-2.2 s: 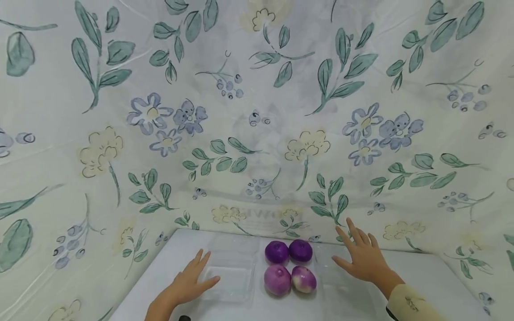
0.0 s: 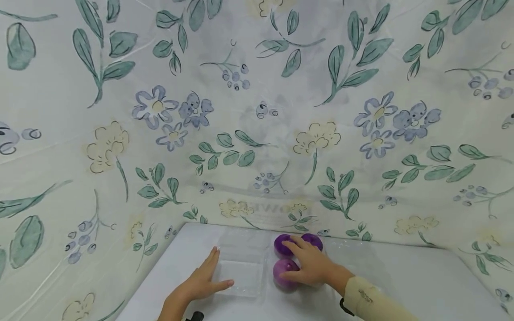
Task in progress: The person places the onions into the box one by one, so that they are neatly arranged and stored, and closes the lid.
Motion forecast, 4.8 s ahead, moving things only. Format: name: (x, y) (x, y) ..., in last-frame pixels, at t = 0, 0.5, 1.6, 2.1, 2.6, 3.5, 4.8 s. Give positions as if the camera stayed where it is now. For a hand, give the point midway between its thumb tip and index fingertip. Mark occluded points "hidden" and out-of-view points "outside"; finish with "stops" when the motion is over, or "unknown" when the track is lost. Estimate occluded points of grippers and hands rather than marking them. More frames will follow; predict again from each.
light purple onion: (285, 274) (285, 274) (280, 276) (282, 264) (280, 256) (249, 250) (229, 264)
right hand: (268, 255) (262, 261) (259, 274) (260, 264) (257, 255) (230, 246) (214, 262)

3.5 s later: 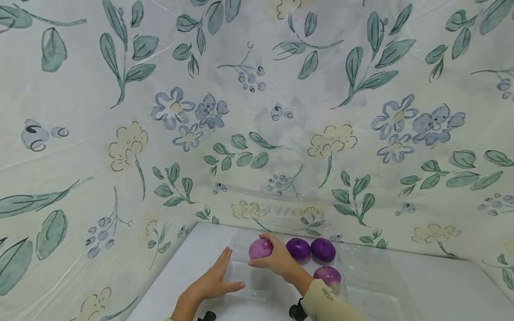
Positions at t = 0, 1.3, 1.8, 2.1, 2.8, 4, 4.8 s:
light purple onion: (261, 251) (240, 265) (239, 269) stops
right hand: (242, 247) (225, 262) (225, 266) (224, 266) (233, 261) (254, 246) (269, 234)

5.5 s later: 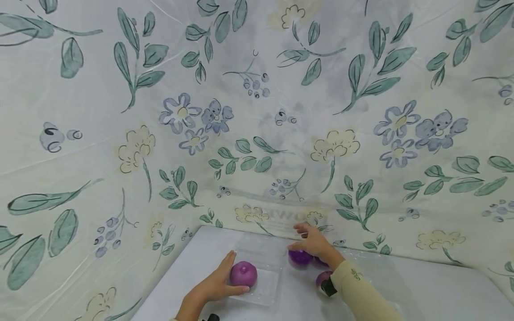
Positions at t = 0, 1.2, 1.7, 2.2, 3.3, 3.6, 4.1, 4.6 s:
dark purple onion: (300, 255) (295, 266) (294, 269) (296, 261) (283, 258) (278, 258) (272, 263) (267, 268)
right hand: (277, 235) (274, 265) (274, 268) (276, 260) (265, 253) (261, 255) (255, 261) (249, 266)

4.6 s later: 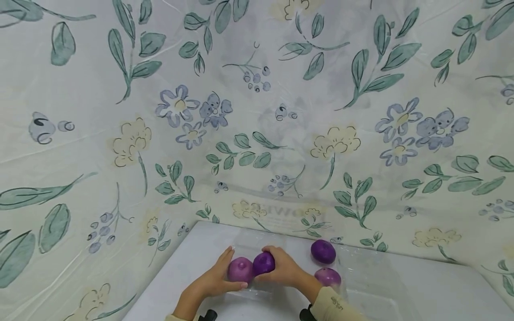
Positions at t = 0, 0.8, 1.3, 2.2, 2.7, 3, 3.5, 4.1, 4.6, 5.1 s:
right hand: (246, 263) (244, 266) (242, 271) (242, 271) (241, 270) (248, 260) (264, 243) (267, 245) stops

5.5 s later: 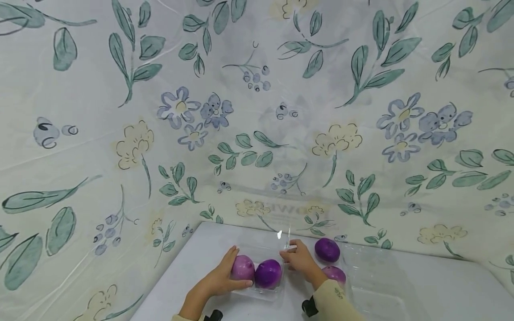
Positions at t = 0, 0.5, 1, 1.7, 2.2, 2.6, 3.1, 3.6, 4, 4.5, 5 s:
clear plastic clamshell box: (257, 270) (257, 268) (256, 267) (255, 264) (258, 264) (260, 262) (260, 260) (260, 259) (261, 258) stops
right hand: (270, 246) (272, 250) (272, 250) (271, 255) (273, 260) (272, 264) (271, 262) (272, 261) (273, 260) (274, 258) (274, 256)

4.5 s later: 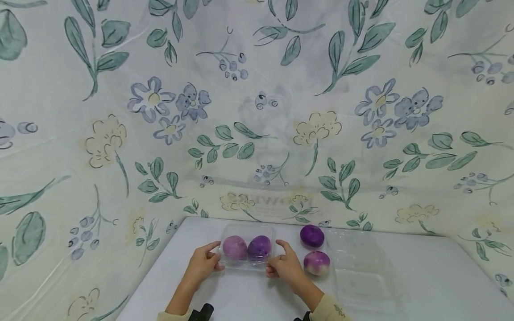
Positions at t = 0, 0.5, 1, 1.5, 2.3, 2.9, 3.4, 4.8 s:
left hand: (208, 247) (206, 241) (216, 235) (237, 232) (262, 231) (292, 232) (313, 246) (313, 257)
right hand: (259, 249) (259, 247) (264, 245) (304, 242) (346, 249) (360, 258) (362, 270) (363, 272)

